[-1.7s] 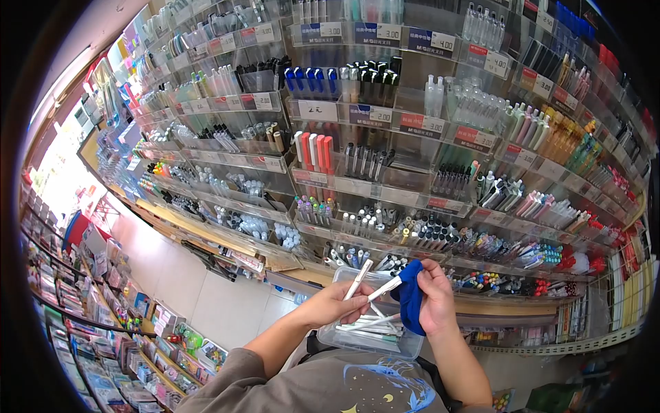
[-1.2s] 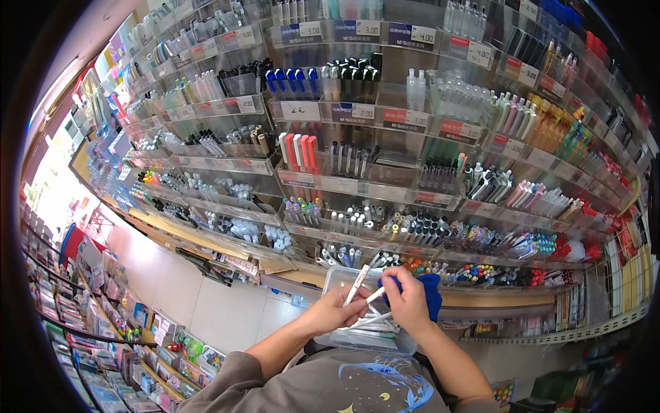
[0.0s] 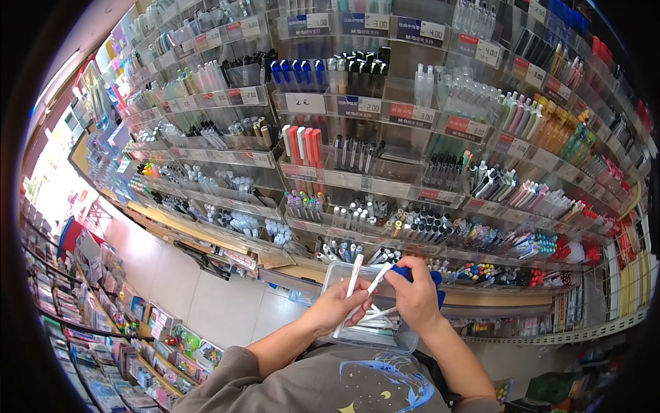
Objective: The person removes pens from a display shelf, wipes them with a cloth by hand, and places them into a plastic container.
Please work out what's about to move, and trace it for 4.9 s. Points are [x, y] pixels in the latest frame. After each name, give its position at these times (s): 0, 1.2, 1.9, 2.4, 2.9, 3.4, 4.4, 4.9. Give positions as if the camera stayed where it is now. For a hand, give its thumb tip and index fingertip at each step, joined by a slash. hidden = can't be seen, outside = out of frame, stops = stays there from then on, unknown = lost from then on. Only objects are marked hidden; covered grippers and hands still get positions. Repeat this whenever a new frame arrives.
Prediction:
blue cloth: [435, 287] [436, 289] [436, 289] [399, 286] [401, 303] [404, 303] [426, 293] [422, 293]
white pen: [351, 288] [352, 289] [352, 288] [353, 288] [366, 289] [367, 296] [347, 258] [292, 242]
white pen: [372, 287] [375, 289] [372, 289] [374, 289] [385, 286] [389, 291] [373, 282] [341, 269]
left hand: [368, 292]/[374, 294] [369, 291]/[381, 293] [369, 291]/[375, 291] [371, 290]/[380, 290] [384, 294]/[383, 291] [383, 295]/[387, 297] [368, 263]/[369, 264] [302, 227]/[307, 232]
right hand: [396, 284]/[389, 277] [394, 280]/[401, 274] [390, 287]/[390, 282] [395, 283]/[401, 278] [390, 286]/[401, 275] [395, 288]/[403, 279] [373, 299]/[385, 295] [369, 307]/[379, 301]

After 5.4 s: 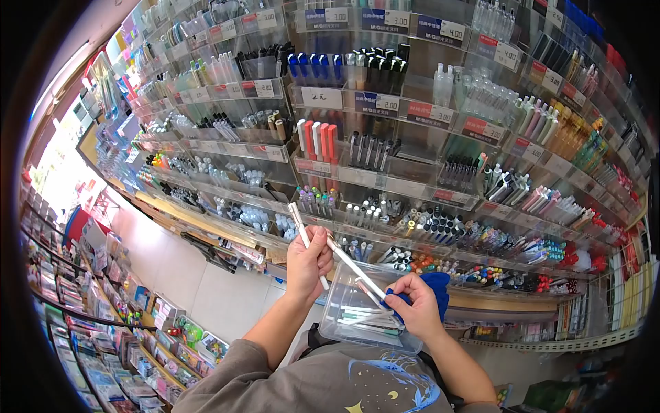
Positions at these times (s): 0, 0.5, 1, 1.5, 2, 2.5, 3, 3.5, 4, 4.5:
blue cloth: [436, 291] [404, 295] [433, 295] [406, 292] [440, 294] stops
white pen: [307, 243] [320, 252] [336, 255] [375, 286] [373, 287] [376, 288] [386, 289] [381, 292] stops
white pen: [356, 269] [365, 280] [365, 282] hidden hidden hidden hidden hidden hidden hidden
left hand: [321, 229]/[324, 235] [339, 241]/[337, 249] [361, 263]/[355, 264] [382, 303]/[379, 291] [381, 298]/[387, 284] [382, 298]/[391, 290] [387, 299]/[384, 292] [387, 300]/[390, 293] [382, 297]/[382, 289] [381, 302]/[384, 289]
right hand: [387, 297]/[397, 291] [399, 282]/[403, 276] [378, 304]/[384, 297] [412, 272]/[411, 270] [395, 286]/[396, 277] [395, 285]/[397, 280] [390, 287]/[396, 285] [394, 281]/[400, 277] [396, 278]/[403, 275] [393, 283]/[397, 279]

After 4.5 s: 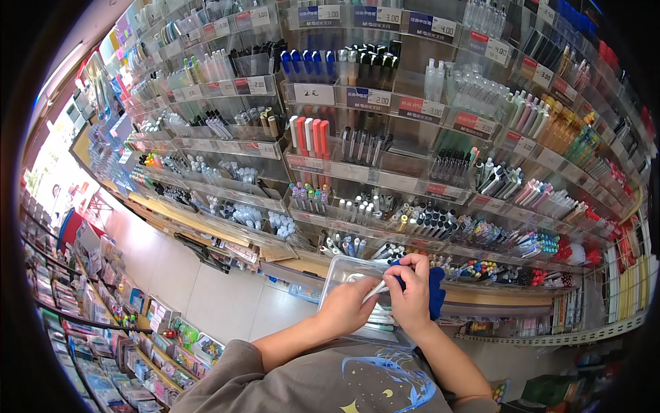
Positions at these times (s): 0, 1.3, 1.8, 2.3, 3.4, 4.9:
blue cloth: [436, 289] [403, 272] [401, 292] [403, 296] [400, 262] [400, 285]
white pen: [375, 290] [379, 285] [378, 280] [380, 283] [381, 283] [380, 277]
right hand: [387, 278]/[392, 274] [403, 263]/[410, 261] [396, 274]/[401, 268] [394, 277]/[394, 266] [393, 268]/[404, 255] [402, 262]/[403, 263]

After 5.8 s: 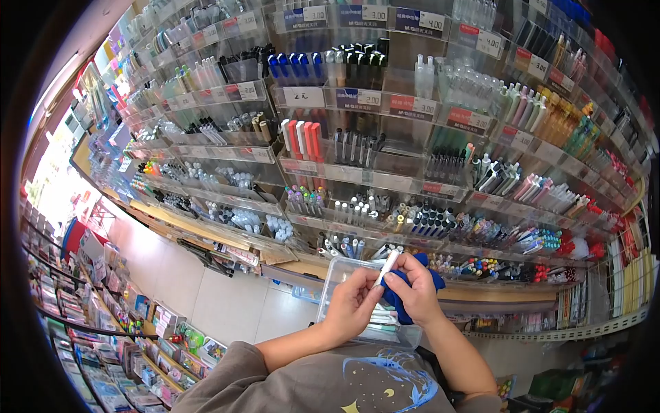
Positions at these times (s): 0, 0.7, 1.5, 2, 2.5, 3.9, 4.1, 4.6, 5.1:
blue cloth: [400, 300] [399, 300] [395, 298] [395, 297] [396, 287] [394, 290] [394, 292] [395, 293] [401, 293]
right hand: [387, 275]/[388, 272] [386, 275]/[390, 272] [386, 272]/[391, 272] [387, 268]/[392, 273] [385, 270]/[395, 273] [389, 274]/[400, 257] [387, 277]/[395, 256] stops

